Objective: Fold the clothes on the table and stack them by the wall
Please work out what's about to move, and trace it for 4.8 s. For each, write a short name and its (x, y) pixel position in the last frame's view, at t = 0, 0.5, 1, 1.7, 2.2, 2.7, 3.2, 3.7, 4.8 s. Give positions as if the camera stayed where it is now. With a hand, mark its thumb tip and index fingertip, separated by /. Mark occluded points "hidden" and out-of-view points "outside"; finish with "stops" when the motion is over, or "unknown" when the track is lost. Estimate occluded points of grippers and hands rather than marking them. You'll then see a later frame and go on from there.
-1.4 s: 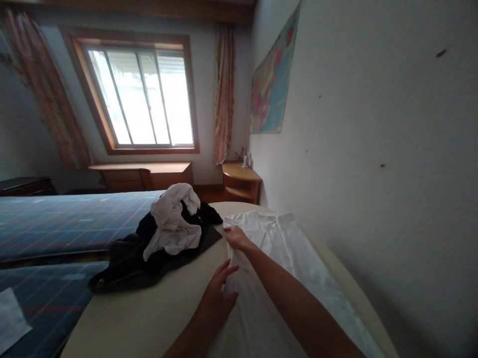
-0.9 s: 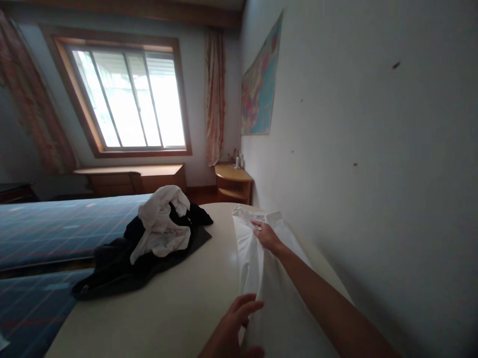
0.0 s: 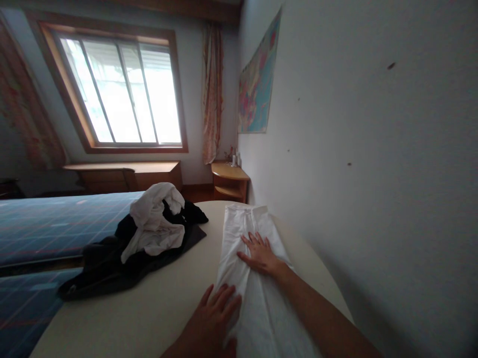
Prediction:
white trousers: (258, 283) (239, 284) (235, 304) (238, 311) (238, 313) (241, 304) (238, 293) (239, 295) (245, 316)
left hand: (229, 346)/(243, 300) (198, 322)/(205, 293) (175, 349)/(192, 302) outside/(194, 340) outside outside outside outside (198, 291)/(209, 275)
right hand: (237, 253)/(242, 236) (229, 236)/(232, 226) (232, 292)/(232, 266) (238, 297)/(235, 268) (239, 291)/(229, 282) (242, 281)/(235, 271) (234, 238)/(239, 239) (238, 238)/(236, 234) outside

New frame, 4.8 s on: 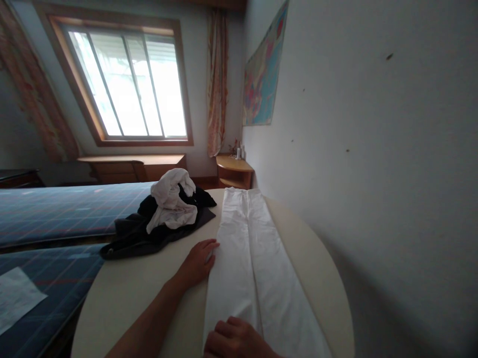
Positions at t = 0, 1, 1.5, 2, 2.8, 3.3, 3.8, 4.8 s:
white trousers: (252, 273) (250, 264) (249, 262) (253, 267) (252, 271) (251, 258) (246, 254) (248, 251)
left hand: (212, 256)/(220, 245) (256, 323)/(263, 320) (259, 331)/(278, 317) unknown
right hand: outside/(208, 355) (269, 285)/(258, 279) (255, 275)/(249, 254) (270, 299)/(255, 284) (254, 249)/(253, 251) (243, 221)/(242, 215) (234, 208)/(237, 210) (251, 200)/(248, 200)

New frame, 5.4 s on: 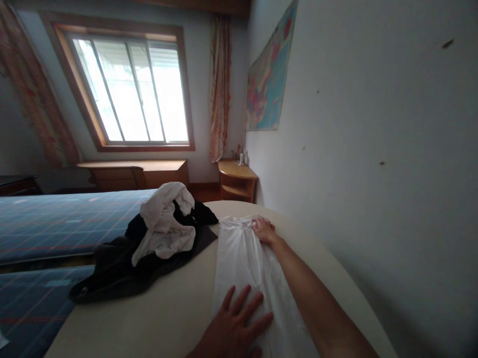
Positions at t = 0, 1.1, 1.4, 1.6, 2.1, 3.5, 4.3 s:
white trousers: (256, 286) (256, 284) (258, 289) (258, 287) (254, 276) (256, 305) (261, 342)
left hand: (257, 353)/(272, 318) (259, 355)/(272, 320) (256, 351)/(272, 318) (250, 336)/(266, 311) (254, 347)/(268, 327) outside/(260, 323) outside
right hand: (254, 224)/(253, 219) (253, 223)/(253, 215) (232, 256)/(235, 240) (234, 248)/(236, 235) (241, 222)/(241, 216) (249, 299)/(246, 275) outside

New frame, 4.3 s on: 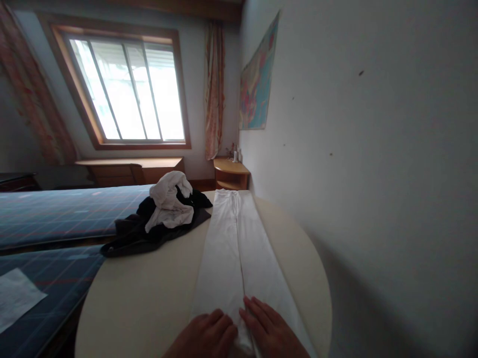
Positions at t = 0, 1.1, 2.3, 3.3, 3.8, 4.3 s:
white trousers: (240, 271) hidden (238, 245) (239, 278) (238, 277) (237, 273)

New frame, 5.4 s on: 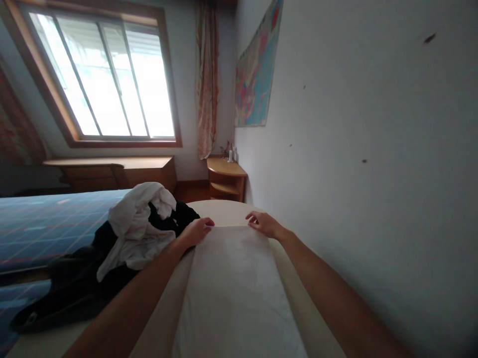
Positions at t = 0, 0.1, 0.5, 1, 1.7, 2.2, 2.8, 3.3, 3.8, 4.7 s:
white trousers: (235, 286) (235, 287) (236, 287) (235, 293) (237, 326) (237, 326) (237, 326) (233, 333) (231, 345) (232, 342)
left hand: (210, 228)/(214, 225) (209, 233)/(213, 229) (213, 233)/(218, 224) (231, 249)/(227, 234) (225, 268)/(228, 255) (234, 348)/(240, 307) outside outside outside outside
right hand: (250, 225)/(246, 219) (252, 229)/(247, 223) (251, 229)/(246, 225) (234, 247)/(237, 233) outside outside outside outside/(249, 348) outside outside

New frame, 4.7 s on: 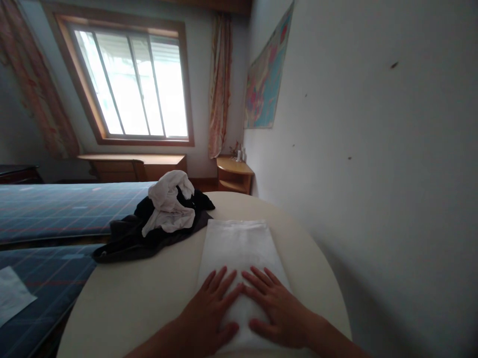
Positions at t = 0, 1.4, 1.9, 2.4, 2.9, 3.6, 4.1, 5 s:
white trousers: (238, 275) (241, 268) (243, 258) (244, 270) (242, 276) stops
left hand: (234, 325)/(244, 284) (219, 229)/(218, 223) (220, 211)/(220, 209) (204, 263)/(213, 259) (193, 305)/(210, 296) (233, 261)/(234, 244) (230, 264)/(225, 245) (225, 266)/(224, 248)
right hand: (252, 327)/(238, 288) (255, 231)/(257, 226) (261, 213)/(264, 212) (281, 262)/(277, 257) (288, 303)/(278, 294) (235, 259)/(235, 244) (245, 269)/(255, 247) (232, 264)/(234, 246)

